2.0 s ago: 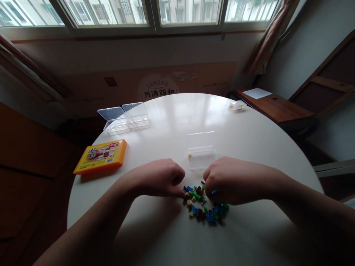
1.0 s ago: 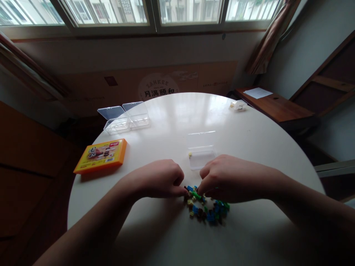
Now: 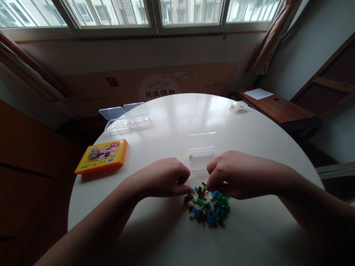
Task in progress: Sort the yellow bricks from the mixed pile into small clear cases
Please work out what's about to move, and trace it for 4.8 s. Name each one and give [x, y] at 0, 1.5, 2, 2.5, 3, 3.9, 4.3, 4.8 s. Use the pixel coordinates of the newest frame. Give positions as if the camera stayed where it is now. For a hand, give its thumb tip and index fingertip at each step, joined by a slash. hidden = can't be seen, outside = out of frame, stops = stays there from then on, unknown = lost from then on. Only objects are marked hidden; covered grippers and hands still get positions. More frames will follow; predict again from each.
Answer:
small yellow brick: hidden hidden hidden [200, 164] [199, 161] [197, 161] [195, 158] [191, 156]
left hand: [188, 191]/[178, 190] [185, 190]/[189, 196] [186, 192]/[188, 197] [188, 185]/[191, 189] [184, 161]/[186, 163] [192, 170]/[187, 155] stops
right hand: [221, 189]/[221, 197] [217, 194]/[223, 199] [215, 196]/[220, 201] [203, 164]/[202, 167] [203, 161]/[202, 164] [206, 159]/[197, 164] [204, 155]/[195, 158] [202, 156]/[191, 158]

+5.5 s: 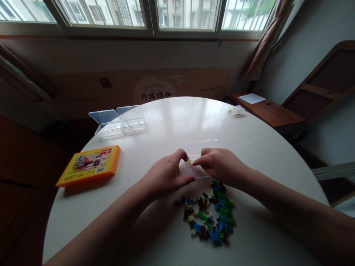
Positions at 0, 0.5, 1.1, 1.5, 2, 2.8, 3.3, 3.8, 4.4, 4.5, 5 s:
left hand: [191, 179]/[188, 164] [191, 179]/[187, 164] [192, 179]/[187, 164] [192, 179]/[187, 164] [192, 179]/[188, 164] [192, 179]/[187, 164] [183, 194]/[177, 193] [186, 204]/[176, 201] [170, 208]/[166, 204] [166, 209]/[163, 204] [166, 174]/[167, 173]
right hand: [201, 166]/[191, 167] [199, 167]/[190, 168] [198, 167]/[189, 168] [199, 167]/[191, 169] [198, 167]/[191, 169] [200, 166]/[191, 168] [210, 166]/[200, 171] [218, 193]/[218, 209] [217, 185]/[208, 200] [217, 184]/[206, 198] [214, 184]/[203, 194]

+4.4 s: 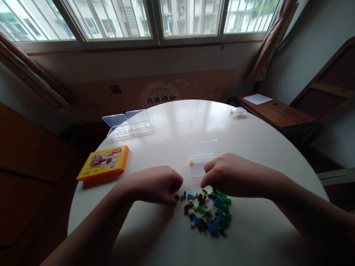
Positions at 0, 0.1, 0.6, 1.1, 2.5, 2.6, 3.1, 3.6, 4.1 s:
tiny pale yellow brick: hidden hidden [163, 166] [164, 166] [194, 157] [194, 157] [194, 159] [180, 176] hidden
left hand: [172, 201]/[168, 197] [169, 202]/[165, 197] [169, 171]/[170, 171] [169, 172]/[173, 174] [192, 160]/[194, 161] [193, 160]/[195, 161] [193, 162]/[195, 163] [176, 177]/[179, 179] [176, 184]/[178, 185]
right hand: [215, 181]/[206, 194] [214, 180]/[204, 193] [212, 180]/[202, 189] [211, 176]/[201, 182] [197, 160]/[192, 160] [197, 160]/[193, 160] [196, 163]/[193, 162] [217, 183]/[213, 189] [224, 186]/[225, 194]

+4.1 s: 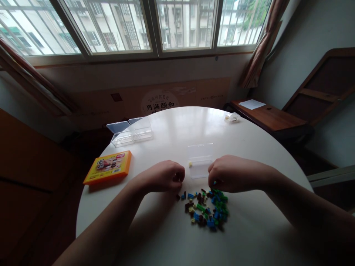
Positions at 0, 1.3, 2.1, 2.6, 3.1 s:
left hand: [178, 184]/[179, 186] [185, 183]/[180, 183] [185, 187]/[193, 188] [192, 194]/[201, 196] [187, 185]/[189, 187]
right hand: [221, 185]/[222, 192] [218, 191]/[220, 199] [216, 194]/[212, 204] [217, 192]/[214, 200] [213, 195]/[214, 201]

